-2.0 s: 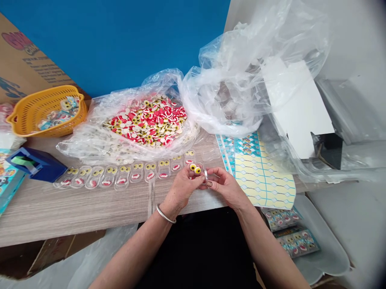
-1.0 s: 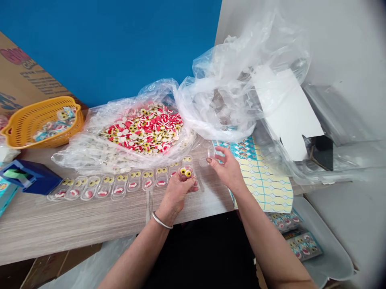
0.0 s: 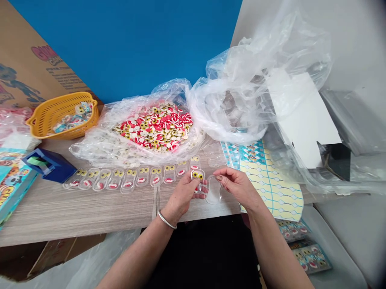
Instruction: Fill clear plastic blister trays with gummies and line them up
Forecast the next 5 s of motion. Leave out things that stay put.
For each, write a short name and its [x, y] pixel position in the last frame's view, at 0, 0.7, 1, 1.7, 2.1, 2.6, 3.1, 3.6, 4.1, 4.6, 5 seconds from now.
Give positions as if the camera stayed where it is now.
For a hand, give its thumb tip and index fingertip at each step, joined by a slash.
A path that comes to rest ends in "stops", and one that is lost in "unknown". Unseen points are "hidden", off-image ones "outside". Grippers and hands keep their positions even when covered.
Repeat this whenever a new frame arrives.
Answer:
clear blister tray with gummies: [198, 181] [202, 186] [197, 189] [193, 181] [196, 183] [198, 186] [171, 191] [94, 207] [77, 205] [54, 203] [54, 203]
clear blister tray: hidden hidden hidden hidden hidden hidden hidden hidden hidden [223, 158] [173, 166]
clear blister lid: [217, 188] [204, 187] [198, 190] [211, 189] [209, 186] [198, 188] [165, 193] [71, 214] hidden hidden hidden
left hand: [204, 177]/[202, 177] [208, 187]/[207, 180] [196, 176]/[202, 179] [198, 192]/[195, 172] [198, 185]/[197, 176] [196, 179]/[201, 177] [170, 195]/[172, 187] [84, 212]/[77, 209] unknown
right hand: [217, 177]/[214, 177] [206, 175]/[202, 174] [202, 176]/[199, 176] [213, 177]/[212, 177] [210, 174]/[209, 174] [205, 175]/[201, 175] [173, 183]/[171, 181] [138, 202]/[137, 201] [166, 203]/[162, 204] [222, 167]/[217, 165] [178, 167]/[172, 169]

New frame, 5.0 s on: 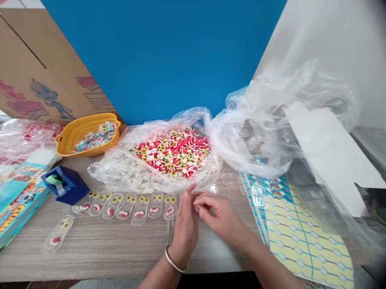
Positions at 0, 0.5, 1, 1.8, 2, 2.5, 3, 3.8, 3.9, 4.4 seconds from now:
clear blister tray: [194, 201] [168, 190] [165, 188] [168, 178] [167, 177] [166, 177] [164, 176] [192, 183] [202, 189] [233, 206]
yellow eyes gummy: hidden hidden hidden [179, 162] [169, 168] [169, 172] [165, 172] [192, 177] [202, 183] [228, 198]
red and white mouth gummy: hidden hidden hidden hidden hidden hidden [170, 164] [190, 185] [203, 192] [241, 215]
left hand: [188, 193]/[195, 186] [167, 183]/[174, 181] [171, 181]/[173, 180] [174, 173]/[175, 171] [169, 171]/[175, 170] [174, 173]/[176, 171] [170, 174]/[171, 172] [193, 179]/[193, 173] [200, 184]/[200, 177] [218, 195]/[219, 190]
right hand: [201, 204]/[194, 206] [186, 170]/[185, 172] [184, 166]/[183, 168] [183, 164]/[182, 166] [178, 171]/[176, 172] [179, 175]/[177, 174] [180, 169]/[178, 171] [197, 196]/[194, 196] [204, 202]/[200, 201] [245, 188]/[237, 181]

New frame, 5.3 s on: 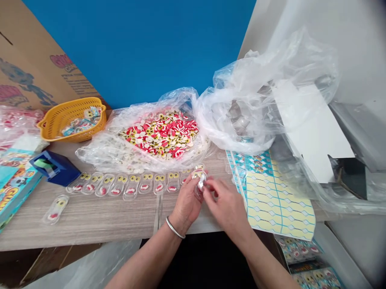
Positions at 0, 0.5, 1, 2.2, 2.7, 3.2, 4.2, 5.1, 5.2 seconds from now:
clear blister tray: [200, 184] [158, 194] [91, 220] [72, 208] stops
clear blister tray: hidden hidden hidden [237, 183] [222, 181] [166, 168] hidden [164, 166] [163, 166]
clear blister lid: [201, 184] [157, 195] [87, 221] hidden hidden hidden hidden hidden hidden
yellow eyes gummy: [197, 175] [159, 189] hidden [77, 202] stops
left hand: [202, 177]/[203, 172] [154, 197]/[157, 190] [89, 229]/[84, 217] [143, 197]/[142, 184] [221, 191]/[217, 175] [164, 160]/[163, 158] unknown
right hand: [206, 187]/[204, 185] [156, 198]/[159, 185] [96, 218]/[91, 217] [236, 185]/[233, 180] [231, 176]/[225, 173] [182, 145]/[179, 148] [170, 158]/[168, 159] [170, 149]/[169, 152] [171, 147]/[169, 150]

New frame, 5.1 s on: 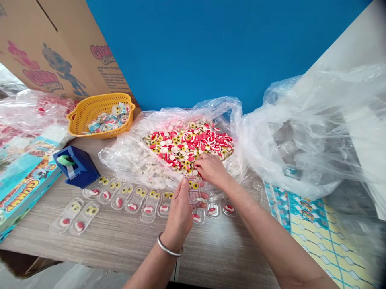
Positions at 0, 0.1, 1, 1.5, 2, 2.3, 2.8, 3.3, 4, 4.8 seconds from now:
clear blister tray: [194, 193] [193, 192] [227, 211] [244, 216] [241, 215] [236, 214] [249, 218] [236, 233] [103, 232] [96, 226]
clear blister lid: hidden hidden hidden hidden hidden [288, 153] [275, 219] [239, 233] [100, 235] hidden
yellow eyes gummy: [194, 185] [193, 185] [227, 201] [243, 209] [241, 206] [236, 207] [246, 209] [236, 225] [167, 221] [101, 218]
red and white mouth gummy: hidden [198, 165] [230, 218] [236, 221] [242, 223] [236, 221] [253, 225] [238, 245] [162, 239] [93, 233]
left hand: [188, 178]/[195, 179] [187, 177]/[195, 179] [228, 197]/[233, 200] [260, 220]/[248, 207] [254, 213]/[244, 204] [248, 211]/[238, 202] [242, 203]/[251, 204] [244, 234]/[240, 221] [102, 257]/[104, 246] [175, 233]/[178, 223]
right hand: [198, 166]/[195, 168] [200, 164]/[197, 167] [243, 219]/[232, 217] [275, 194]/[269, 190] [299, 178]/[290, 178] [291, 155]/[288, 153] [288, 221]/[279, 210] [249, 239]/[242, 225] [112, 230]/[108, 223] [276, 225]/[269, 218]

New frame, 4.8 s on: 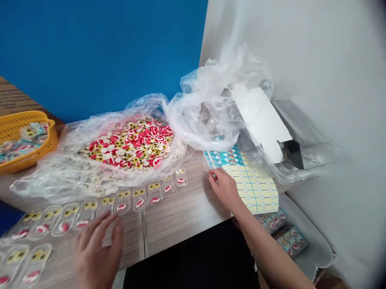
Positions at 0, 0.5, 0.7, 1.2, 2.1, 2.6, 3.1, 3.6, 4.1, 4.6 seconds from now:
clear blister tray: [211, 175] [196, 167] [167, 182] [145, 187] [146, 180] [144, 181] [142, 182] [146, 179] [169, 182] [192, 185]
yellow eyes gummy: hidden hidden hidden hidden [144, 174] [146, 174] [141, 177] [144, 173] [169, 176] [192, 178]
red and white mouth gummy: hidden hidden hidden hidden hidden hidden [149, 161] [146, 163] [169, 188] [191, 192]
left hand: [132, 219]/[130, 209] [194, 186]/[190, 175] [163, 177]/[168, 171] [130, 174]/[145, 170] [140, 171]/[149, 166] unknown
right hand: [210, 176]/[207, 174] [199, 170]/[196, 171] [172, 189]/[168, 191] [160, 148]/[160, 150] [149, 172]/[144, 177] [150, 172]/[150, 174] [150, 160]/[150, 163] [151, 165]/[148, 168] [174, 197]/[170, 193] [221, 145]/[216, 142]

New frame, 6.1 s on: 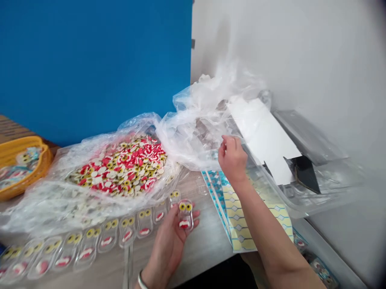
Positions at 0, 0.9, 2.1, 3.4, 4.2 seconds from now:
clear blister tray: [185, 215] [102, 286] hidden outside outside
clear blister tray: hidden hidden [201, 203] [137, 198] [141, 199]
clear blister lid: [222, 144] [131, 257] hidden hidden hidden
yellow eyes gummy: [185, 207] [106, 274] hidden outside outside
red and white mouth gummy: [185, 224] hidden hidden outside outside
left hand: [181, 204]/[186, 202] [131, 261]/[130, 243] [102, 270]/[102, 254] [133, 204]/[135, 190] [138, 203]/[142, 191]
right hand: [222, 148]/[219, 141] [137, 251]/[138, 238] [200, 209]/[195, 205] [140, 195]/[134, 190] [138, 194]/[138, 188]

